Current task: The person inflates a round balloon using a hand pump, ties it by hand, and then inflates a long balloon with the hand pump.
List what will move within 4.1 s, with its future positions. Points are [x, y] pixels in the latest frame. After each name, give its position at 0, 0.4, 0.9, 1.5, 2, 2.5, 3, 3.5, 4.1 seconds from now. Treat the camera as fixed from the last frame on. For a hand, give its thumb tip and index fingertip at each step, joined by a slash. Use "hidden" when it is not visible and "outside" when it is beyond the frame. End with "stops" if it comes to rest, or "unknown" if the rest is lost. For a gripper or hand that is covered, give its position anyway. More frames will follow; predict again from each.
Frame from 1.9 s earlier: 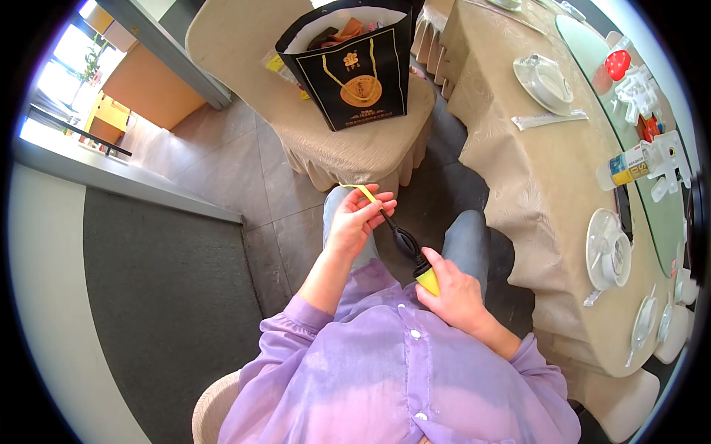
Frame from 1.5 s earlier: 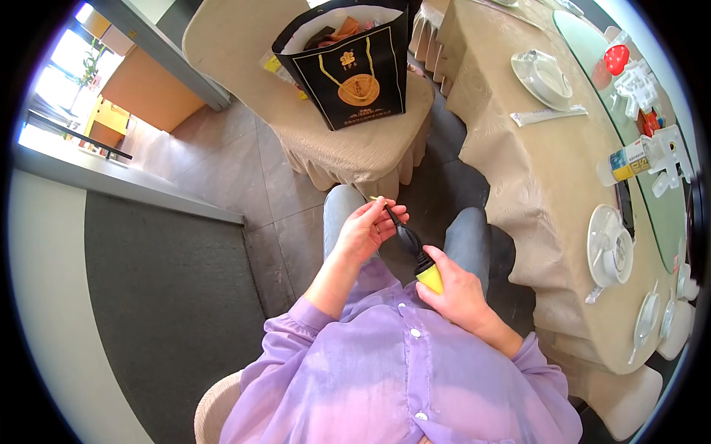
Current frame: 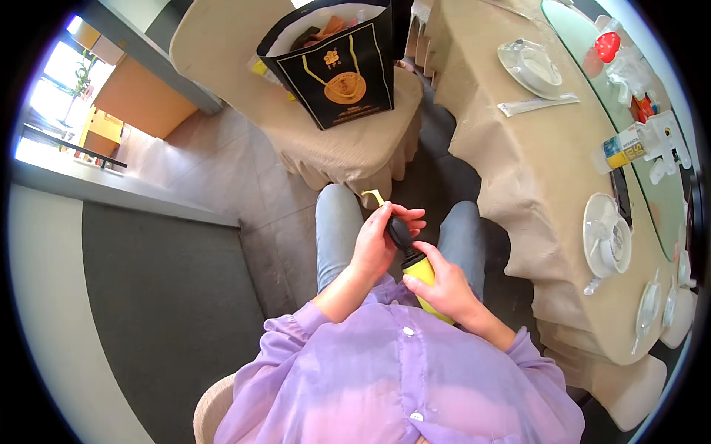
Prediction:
yellow and black hand pump: [421, 275] [422, 276] [426, 283] [433, 287] [428, 282] [436, 287] [436, 288] [434, 279] [428, 282]
long yellow balloon: [377, 194] [376, 192] [373, 209] [374, 198] [365, 197] [345, 191] [345, 200] [384, 192] [374, 180]
left hand: [385, 203]/[405, 208] [378, 194]/[394, 199] [369, 196]/[395, 196] [373, 200]/[388, 200] [362, 193]/[378, 192] [328, 177]/[341, 174] [324, 172]/[328, 180] [388, 190]/[414, 200] [388, 196]/[402, 208]
right hand: [409, 279]/[418, 246] [409, 279]/[418, 244] [413, 286]/[419, 252] [423, 283]/[419, 267] [420, 280]/[418, 264] [430, 282]/[425, 275] [429, 281]/[422, 279] [434, 260]/[424, 268] [427, 266]/[417, 273]

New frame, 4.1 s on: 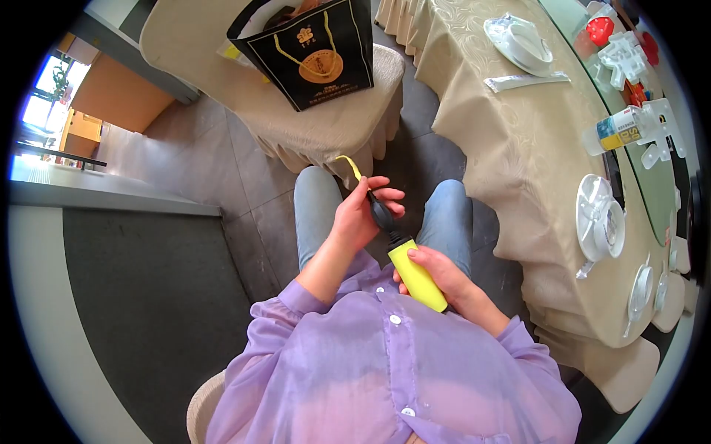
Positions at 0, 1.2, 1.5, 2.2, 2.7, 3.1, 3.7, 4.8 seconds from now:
yellow and black hand pump: [413, 269] [377, 237] [398, 242] [404, 244] [414, 248] [395, 238] [383, 229] [429, 258]
long yellow balloon: [351, 162] [317, 167] [320, 156] [356, 151] [349, 150] [353, 143] [340, 151] [367, 101]
left hand: [367, 178]/[383, 191] [326, 169]/[331, 172] [339, 159]/[343, 162] [369, 168]/[375, 173] [372, 151]/[376, 154] [364, 158]/[369, 163] [347, 150]/[352, 154] [394, 138]/[401, 144]
right hand: [411, 251]/[400, 259] [375, 257]/[384, 251] [396, 264]/[404, 255] [400, 260]/[406, 247] [414, 272]/[413, 264] [394, 256]/[396, 249] [382, 245]/[383, 243] [431, 275]/[425, 268]

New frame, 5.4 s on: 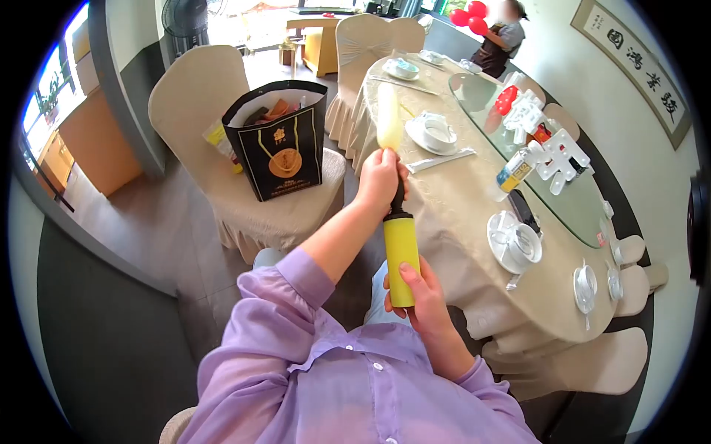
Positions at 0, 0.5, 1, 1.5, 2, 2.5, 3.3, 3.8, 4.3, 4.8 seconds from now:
yellow and black hand pump: [401, 249] [414, 268] [423, 280] [431, 279] [426, 248] [436, 214] [438, 270] [444, 263] [435, 268] [413, 276]
long yellow balloon: [389, 111] [421, 89] [420, 66] [417, 53] [422, 60] [430, 50] [421, 40] [438, 46] [417, 37] [405, 37]
left hand: [391, 150]/[398, 159] [409, 133]/[414, 143] [396, 114]/[403, 127] [389, 108]/[396, 122] [383, 109]/[390, 121] [393, 97]/[403, 109] [384, 98]/[393, 109] [401, 107]/[410, 119] [376, 94]/[386, 103] [359, 90]/[371, 104]
right hand: [407, 264]/[396, 262] [420, 285]/[407, 281] [417, 298]/[401, 289] [428, 295]/[411, 290] [428, 262]/[407, 261] [424, 239]/[405, 232] [427, 287]/[412, 276] [430, 277]/[413, 267] [425, 279]/[409, 265] [399, 299]/[384, 282]

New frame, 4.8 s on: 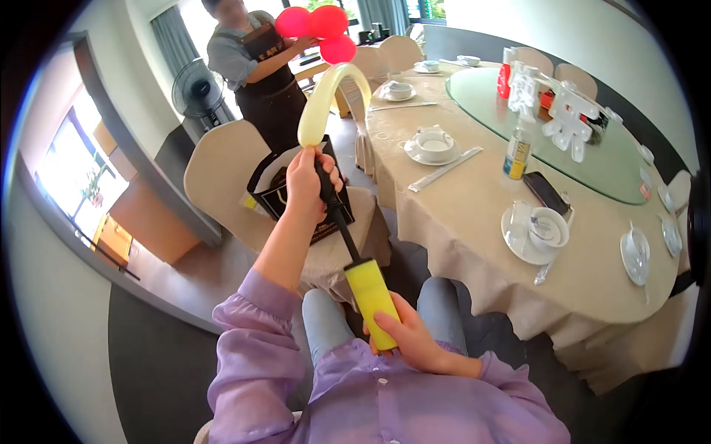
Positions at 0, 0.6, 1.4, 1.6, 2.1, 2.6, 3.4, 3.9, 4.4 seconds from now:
yellow and black hand pump: [369, 292] [374, 291] [338, 296] [341, 309] [361, 323] [381, 304] [345, 230] [339, 227] [339, 227]
long yellow balloon: [327, 85] [292, 113] [271, 103] [282, 115] [292, 141] [251, 129] [220, 170] [210, 128] [183, 89]
left hand: [311, 146]/[323, 154] [299, 161]/[306, 166] [272, 151]/[283, 157] [281, 171]/[292, 177] [294, 199]/[305, 204] [237, 173]/[247, 180] [218, 249]/[227, 255] [165, 248]/[179, 249] [100, 275]/[114, 301]
right hand: [378, 315]/[370, 301] [371, 309]/[365, 297] [338, 309]/[336, 288] [350, 273]/[345, 262] [314, 253]/[313, 253] [357, 238]/[355, 242] [319, 255]/[313, 251] [330, 153]/[338, 136] [298, 59]/[297, 3]

